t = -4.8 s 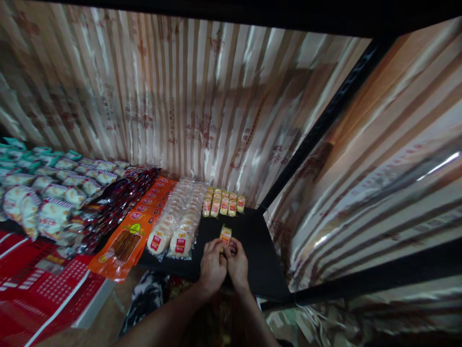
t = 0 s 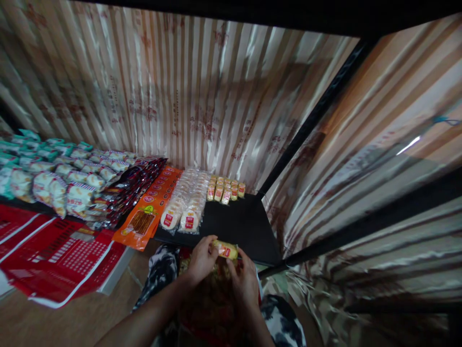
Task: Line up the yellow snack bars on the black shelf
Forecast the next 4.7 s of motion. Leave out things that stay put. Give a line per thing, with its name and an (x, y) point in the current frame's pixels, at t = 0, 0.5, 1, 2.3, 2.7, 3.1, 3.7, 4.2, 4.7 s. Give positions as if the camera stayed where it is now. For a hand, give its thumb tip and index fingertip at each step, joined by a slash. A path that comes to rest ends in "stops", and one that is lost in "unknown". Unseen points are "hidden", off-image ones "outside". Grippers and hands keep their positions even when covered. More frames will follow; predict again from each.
yellow snack bar: (225, 251) (219, 230) (215, 204) (210, 200) stops
yellow snack bar: hidden hidden hidden hidden hidden hidden (214, 284) (220, 267) (224, 254)
left hand: (214, 248)/(217, 238) (216, 226)/(222, 215) (218, 216)/(218, 209) (221, 244)/(227, 244) (212, 307)/(216, 298) (206, 323)/(210, 312) (206, 278)/(209, 269) (214, 263)/(217, 255) (216, 260)/(218, 251)
right hand: (230, 259)/(238, 248) (222, 235)/(222, 230) (217, 207)/(218, 206) (222, 246)/(222, 240) (217, 302)/(210, 292) (210, 317)/(203, 312) (224, 284)/(222, 291) (231, 270)/(222, 271) (232, 257)/(232, 248)

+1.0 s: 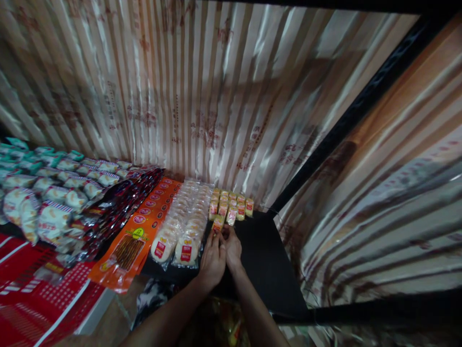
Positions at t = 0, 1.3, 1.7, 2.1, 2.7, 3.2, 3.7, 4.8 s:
yellow snack bar: hidden hidden hidden hidden outside (223, 333) (229, 314) (227, 230)
left hand: (221, 246)/(220, 234) (225, 291)/(233, 290) outside outside (204, 340)/(209, 323) (215, 321)/(219, 305) (218, 321)/(221, 302) (226, 248)/(229, 235)
right hand: (220, 231)/(221, 230) (226, 290)/(226, 279) outside outside outside (239, 333)/(226, 328) (239, 314)/(240, 294) (229, 235)/(231, 232)

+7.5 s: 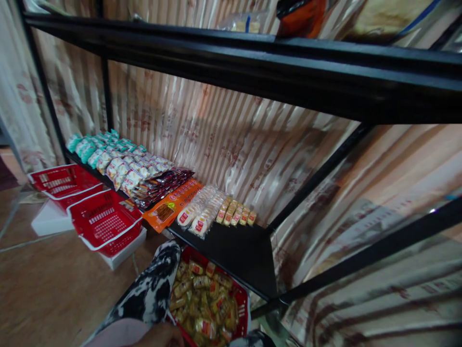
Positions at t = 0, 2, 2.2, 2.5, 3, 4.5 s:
left hand: outside (187, 286)/(191, 283) unknown

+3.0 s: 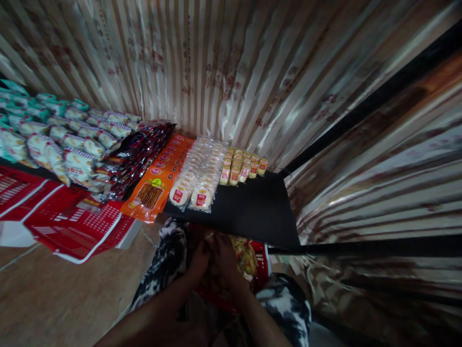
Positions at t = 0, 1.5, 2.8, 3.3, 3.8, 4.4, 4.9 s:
yellow snack bar: hidden (235, 184) (224, 181) stops
left hand: (211, 251)/(210, 238) (235, 200)/(236, 189) (227, 211)/(233, 206) (218, 249)/(222, 238) (220, 235)/(223, 229) (214, 242)/(219, 247) (231, 222)/(236, 215)
right hand: (214, 242)/(213, 233) (237, 190)/(238, 187) (238, 208)/(237, 202) (232, 246)/(228, 240) (227, 237)/(223, 232) (225, 256)/(225, 246) (242, 226)/(243, 219)

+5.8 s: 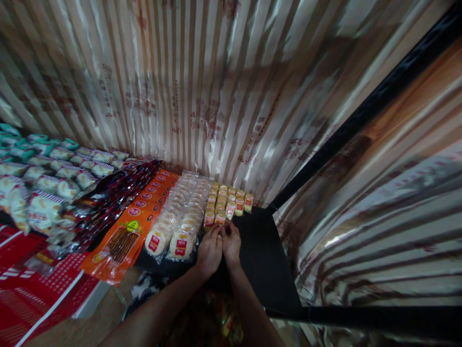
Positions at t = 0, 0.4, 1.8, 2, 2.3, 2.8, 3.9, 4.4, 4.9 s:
yellow snack bar: hidden hidden hidden hidden hidden (213, 336) (235, 293) (239, 232) (230, 219)
left hand: (218, 237)/(221, 228) (218, 237)/(220, 227) (194, 336)/(199, 312) (195, 344)/(200, 315) outside/(202, 326) outside/(205, 318) (227, 288)/(229, 263) (233, 247)/(236, 238) (230, 237)/(231, 227)
right hand: (223, 226)/(224, 221) (221, 227)/(222, 219) (205, 322)/(202, 304) (204, 321)/(205, 306) (205, 329)/(204, 318) unknown

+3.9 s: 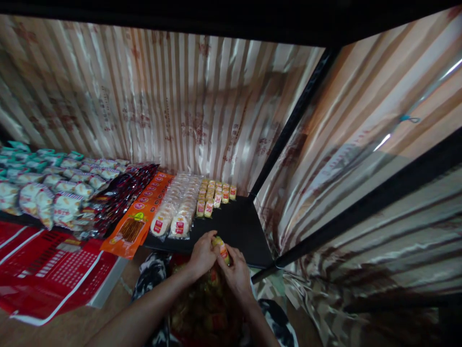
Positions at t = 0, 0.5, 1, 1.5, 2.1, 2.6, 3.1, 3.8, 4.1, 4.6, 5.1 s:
yellow snack bar: (222, 251) (225, 212) (218, 204) (217, 202) stops
left hand: (216, 246)/(217, 232) (220, 222)/(222, 216) (218, 216)/(219, 211) (217, 216)/(217, 210) (212, 219)/(213, 208) (210, 217)/(213, 205) (212, 217)/(213, 204) stops
right hand: (220, 254)/(221, 246) (223, 212)/(226, 214) (220, 203)/(221, 204) (219, 203)/(220, 203) (219, 202)/(221, 199) (219, 201)/(220, 198) (218, 200)/(220, 197) (218, 196)/(220, 192) (224, 199)/(226, 195) (226, 198)/(228, 195) (233, 193)/(238, 191)

